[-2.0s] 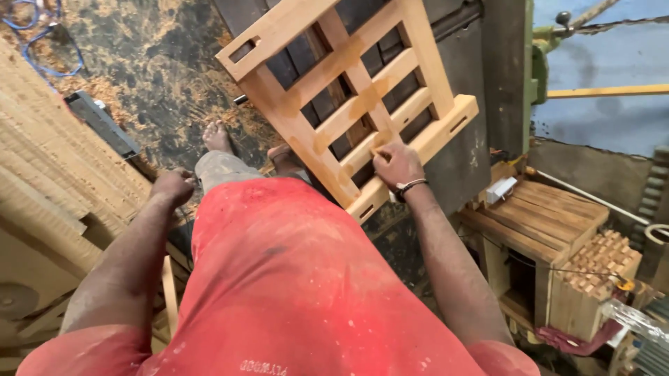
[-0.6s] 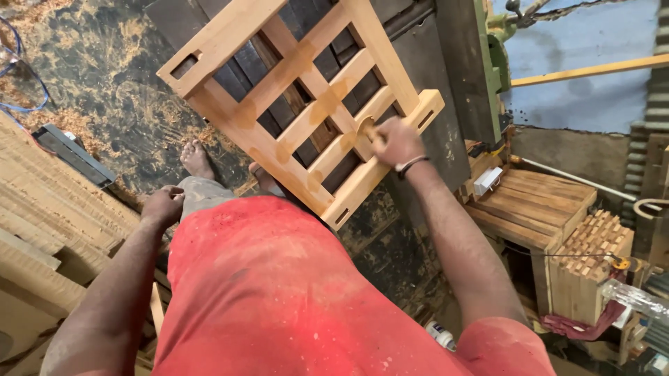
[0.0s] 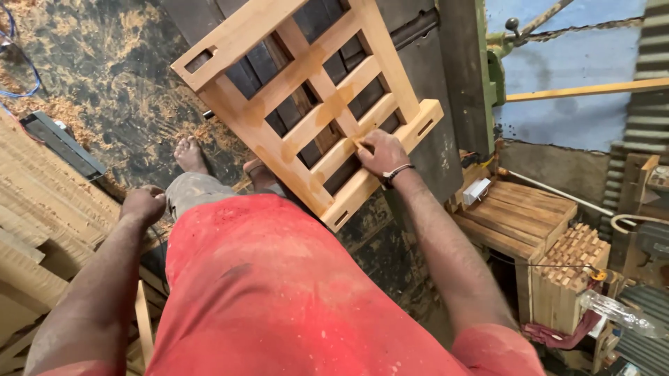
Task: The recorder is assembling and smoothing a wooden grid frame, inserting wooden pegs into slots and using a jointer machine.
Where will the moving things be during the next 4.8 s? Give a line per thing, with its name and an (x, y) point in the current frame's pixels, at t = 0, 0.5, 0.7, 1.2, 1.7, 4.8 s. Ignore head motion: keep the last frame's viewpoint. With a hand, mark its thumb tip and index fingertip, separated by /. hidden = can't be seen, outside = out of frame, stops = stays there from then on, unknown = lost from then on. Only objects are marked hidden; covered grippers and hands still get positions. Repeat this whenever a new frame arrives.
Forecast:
small flat wooden putty scraper: (364, 147) (365, 138) (378, 141) (366, 140) (372, 127) hidden
left hand: (163, 195)/(163, 191) (167, 190)/(165, 186) (160, 197)/(160, 194) (177, 194)/(173, 190) (162, 207)/(160, 203) (313, 176)/(316, 155)
right hand: (362, 144)/(365, 137) (371, 143)/(370, 136) (375, 150)/(372, 132) (369, 152)/(364, 131) (370, 128)/(371, 122) unknown

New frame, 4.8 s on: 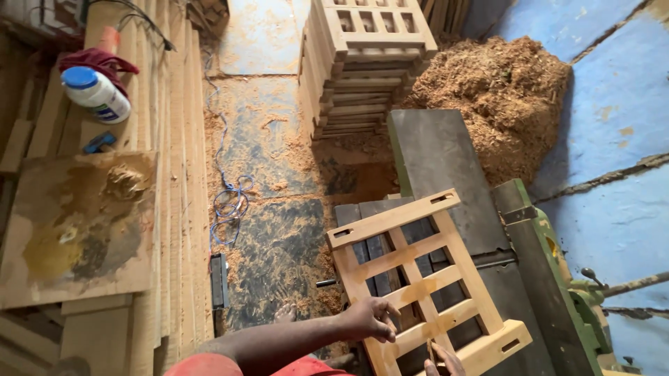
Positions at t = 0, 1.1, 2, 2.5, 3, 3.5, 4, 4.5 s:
small flat wooden putty scraper: hidden (469, 326) (456, 328) (453, 314) (474, 313) (468, 321) (454, 339) (454, 317)
left hand: (391, 332)/(397, 318) (263, 356)/(263, 352) (273, 304)/(272, 303) (263, 303)/(260, 300) (270, 303)/(268, 301) (268, 311)/(268, 309) (274, 307)/(271, 304) (266, 304)/(263, 301)

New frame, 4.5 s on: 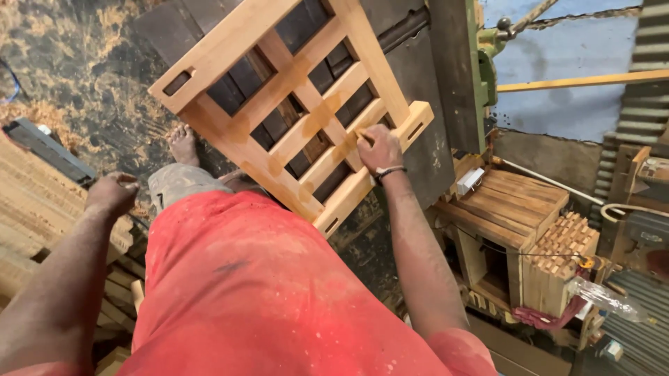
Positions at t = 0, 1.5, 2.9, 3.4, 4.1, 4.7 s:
small flat wooden putty scraper: (365, 137) (360, 150) (391, 111) (396, 124) (404, 108) (397, 87)
left hand: (141, 184)/(136, 180) (139, 189)/(135, 183) (138, 191)/(134, 183) (150, 182)/(147, 174) (131, 178)/(130, 173) (108, 4)/(123, 10)
right hand: (362, 139)/(362, 131) (360, 155)/(363, 146) (391, 124)/(392, 102) (397, 128)/(398, 116) (400, 109)/(399, 103) (390, 98)/(387, 80)

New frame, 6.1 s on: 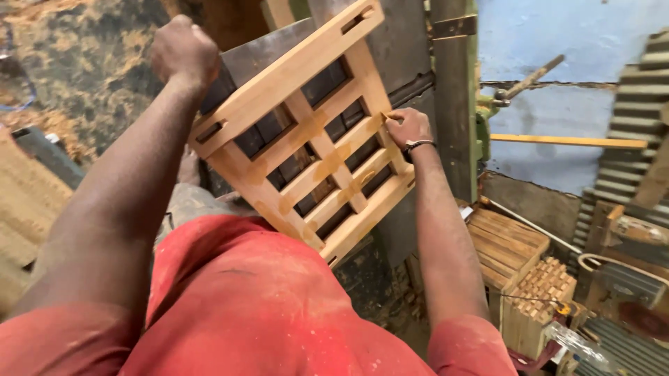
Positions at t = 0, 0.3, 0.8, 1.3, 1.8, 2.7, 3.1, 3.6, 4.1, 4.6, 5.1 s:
small flat wooden putty scraper: (392, 118) (380, 136) (371, 130) (358, 95) (371, 75) (365, 86) (355, 188) (348, 261) (303, 236) (252, 152) (224, 141)
left hand: (194, 31)/(191, 37) (195, 30)/(192, 38) (197, 34)/(192, 41) (194, 35)/(193, 45) (194, 30)/(192, 41) (196, 31)/(193, 37) (195, 33)/(195, 35) (131, 104)/(130, 101) (141, 288)/(135, 275) (93, 223)/(92, 213) (20, 199)/(25, 194)
right hand: (388, 121)/(388, 115) (381, 136)/(382, 130) (380, 131)/(371, 128) (356, 115)/(358, 91) (368, 77)/(371, 71) (366, 88)/(369, 91) (356, 172)/(351, 160) (356, 250)/(352, 232) (320, 220)/(301, 206) (248, 160)/(244, 135) (226, 153)/(213, 125)

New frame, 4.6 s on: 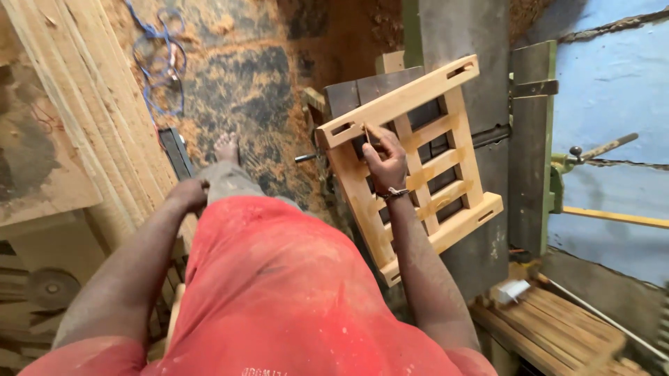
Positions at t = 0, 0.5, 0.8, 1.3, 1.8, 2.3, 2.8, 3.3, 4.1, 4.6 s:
small flat wooden putty scraper: (371, 141) (353, 129) (361, 135) (350, 118) (385, 132) (393, 177) (382, 142) (351, 120) (375, 142) (390, 155)
left hand: (210, 194)/(209, 188) (174, 162)/(175, 160) (205, 155)/(207, 152) (285, 135)/(294, 129) (342, 148)/(339, 130) (356, 148)/(346, 126) (338, 146)/(337, 131) (335, 150)/(345, 123) (333, 151)/(343, 126) (330, 145)/(334, 136)
right hand: (367, 147)/(368, 128) (351, 139)/(350, 116) (365, 141)/(361, 129) (358, 130)/(351, 120) (387, 143)/(383, 126) (390, 182)/(391, 163) (385, 155)/(381, 135) (366, 132)/(352, 122) (386, 124)/(384, 123) (393, 164)/(391, 145)

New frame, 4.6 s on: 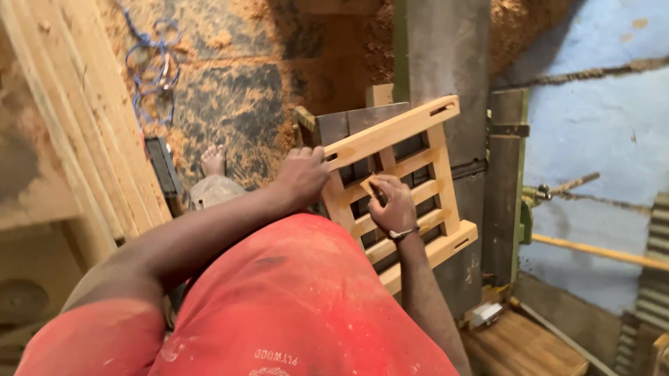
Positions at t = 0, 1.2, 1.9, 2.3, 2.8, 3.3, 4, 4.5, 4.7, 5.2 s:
small flat wooden putty scraper: (373, 190) (372, 140) (419, 64) (459, 120) (465, 110) (464, 114) (467, 121) (464, 102) (462, 103) (461, 107)
left hand: (318, 178)/(321, 169) (170, 64)/(175, 64) outside outside outside outside outside (231, 1)/outside outside outside
right hand: (376, 198)/(375, 181) (401, 132)/(382, 114) (438, 64)/(430, 62) (456, 122)/(460, 120) (457, 121)/(470, 106) (458, 124)/(465, 110) (464, 128)/(467, 122) (460, 110)/(464, 101) (459, 111)/(462, 102) (459, 116)/(460, 107)

